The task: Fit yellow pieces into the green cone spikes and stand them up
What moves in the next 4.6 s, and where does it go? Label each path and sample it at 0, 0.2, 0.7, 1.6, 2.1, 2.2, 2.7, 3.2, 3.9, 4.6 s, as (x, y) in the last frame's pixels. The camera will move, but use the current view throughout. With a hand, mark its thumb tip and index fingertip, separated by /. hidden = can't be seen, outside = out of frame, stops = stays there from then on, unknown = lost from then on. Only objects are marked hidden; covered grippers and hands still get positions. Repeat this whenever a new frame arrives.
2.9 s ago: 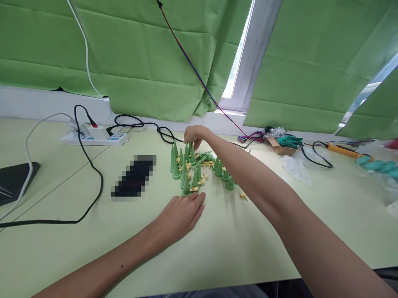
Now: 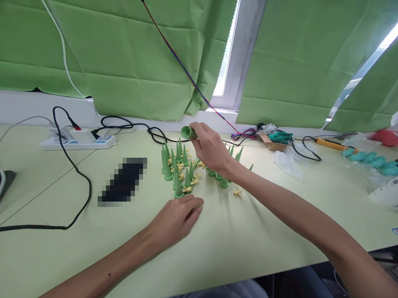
green cone spike: (188, 132) (199, 171) (206, 198) (194, 198) (195, 198) (195, 199) (196, 199) (196, 199) (200, 200) (200, 201)
yellow valve piece: (237, 194) hidden hidden hidden hidden hidden hidden (231, 184) (224, 194) (216, 207)
left hand: (202, 206)/(204, 210) (201, 195)/(201, 206) (202, 190)/(199, 207) (206, 198)/(201, 205) (202, 204)/(200, 209) (202, 204)/(200, 209) (204, 204)/(200, 210) (204, 203)/(201, 208) (203, 208)/(203, 197) (207, 205)/(204, 203)
right hand: (196, 137)/(187, 133) (208, 169)/(194, 166) (212, 193)/(196, 187) (224, 176)/(216, 178) (232, 190)/(239, 195) (229, 188)/(235, 194) (227, 187)/(232, 191) (232, 187)/(229, 185) (224, 197)/(222, 198) (218, 210)/(213, 210)

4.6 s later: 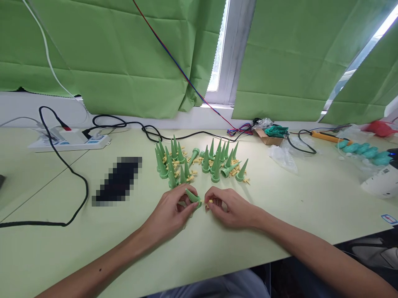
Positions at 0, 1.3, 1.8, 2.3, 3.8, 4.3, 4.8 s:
green cone spike: (193, 198) (193, 200) (194, 201) (195, 202) (197, 207) stops
left hand: (200, 201)/(198, 200) (200, 206)/(200, 210) (204, 204)/(200, 203) (205, 204)/(200, 203) (200, 208)/(206, 205) (198, 205)/(203, 203) (199, 206)/(206, 203)
right hand: (211, 206)/(206, 206) (207, 201)/(205, 201) (209, 199)/(202, 200) (208, 203)/(199, 198) (208, 202)/(208, 207) (207, 203)/(201, 192) (207, 204)/(203, 202)

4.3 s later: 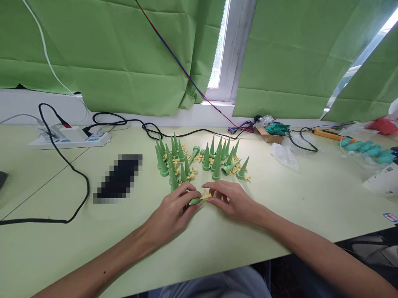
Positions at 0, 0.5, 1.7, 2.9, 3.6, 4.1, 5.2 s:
green cone spike: (195, 201) (197, 203) (194, 200) (197, 204) (203, 193) (202, 202) (202, 200)
yellow valve piece: (206, 196) (207, 198) (204, 197) (206, 201) (210, 186) (210, 191) (211, 195)
left hand: (198, 202)/(203, 201) (199, 204)/(207, 201) (197, 200)/(203, 199) (200, 207)/(208, 203) (196, 198)/(200, 185) (201, 195)/(198, 204) (194, 200)/(201, 198)
right hand: (207, 201)/(201, 189) (207, 202)/(203, 200) (208, 202)/(202, 197) (207, 202)/(210, 206) (213, 186)/(214, 193) (213, 191)/(212, 195) (214, 194)/(218, 205)

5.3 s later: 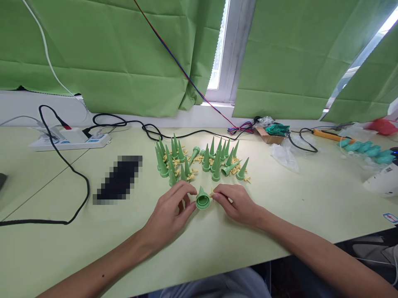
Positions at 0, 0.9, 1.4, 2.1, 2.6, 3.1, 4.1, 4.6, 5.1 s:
green cone spike: (202, 199) (201, 202) (204, 196) (205, 205) (205, 205) (208, 203) (204, 206) (201, 202) (200, 208)
yellow valve piece: (211, 195) (209, 200) (210, 194) (213, 194) (214, 200) (215, 196) (211, 200) (210, 201) (211, 204)
left hand: (194, 200)/(198, 199) (202, 206)/(203, 209) (196, 201)/(204, 196) (205, 200)/(196, 216) (204, 208)/(201, 206) (199, 208)/(206, 201) (203, 199)/(199, 221) (206, 205)/(205, 209) (204, 213)/(208, 214)
right hand: (214, 195)/(216, 203) (210, 201)/(211, 205) (212, 191)/(216, 201) (214, 193)/(212, 199) (214, 197)/(223, 209) (215, 198)/(223, 212) (213, 200)/(213, 206) (211, 203)/(211, 206) (209, 205)/(215, 211)

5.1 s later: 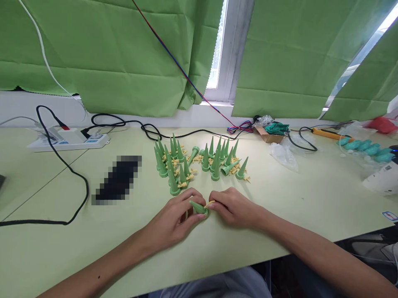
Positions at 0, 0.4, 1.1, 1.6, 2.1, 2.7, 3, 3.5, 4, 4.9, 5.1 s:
green cone spike: (199, 208) (200, 212) (199, 206) (205, 198) (202, 212) (199, 209) (199, 206) stops
yellow valve piece: (210, 204) (207, 207) (207, 201) (213, 196) (211, 201) (210, 202) (210, 204) (212, 204) (210, 201) stops
left hand: (203, 213)/(207, 214) (200, 213)/(210, 208) (199, 208)/(206, 203) (200, 193)/(199, 211) (204, 198)/(204, 211) (207, 209)/(205, 197) (206, 213)/(206, 199) (205, 211)/(210, 197) (199, 203)/(205, 195) (200, 189)/(199, 216) (201, 192)/(202, 220)

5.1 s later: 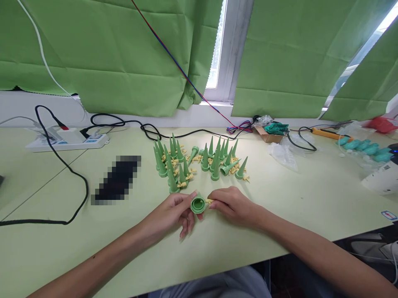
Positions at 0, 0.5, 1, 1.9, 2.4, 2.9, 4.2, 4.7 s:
green cone spike: (198, 205) (199, 206) (197, 203) (198, 206) (199, 208) (198, 205) (198, 199) (201, 196)
yellow valve piece: (209, 201) (210, 202) (208, 204) (208, 204) (207, 207) (208, 201) (209, 197) (212, 192)
left hand: (200, 192)/(201, 219) (203, 197)/(198, 216) (202, 202)/(203, 209) (205, 209)/(203, 213) (205, 214)/(205, 215) (203, 209)/(205, 211) (199, 204)/(203, 196) (199, 190)/(199, 213)
right hand: (209, 203)/(214, 210) (209, 205)/(214, 210) (207, 208)/(211, 211) (207, 207)/(211, 211) (208, 207)/(218, 214) (206, 203)/(209, 207) (208, 198)/(208, 201) (213, 193)/(210, 197)

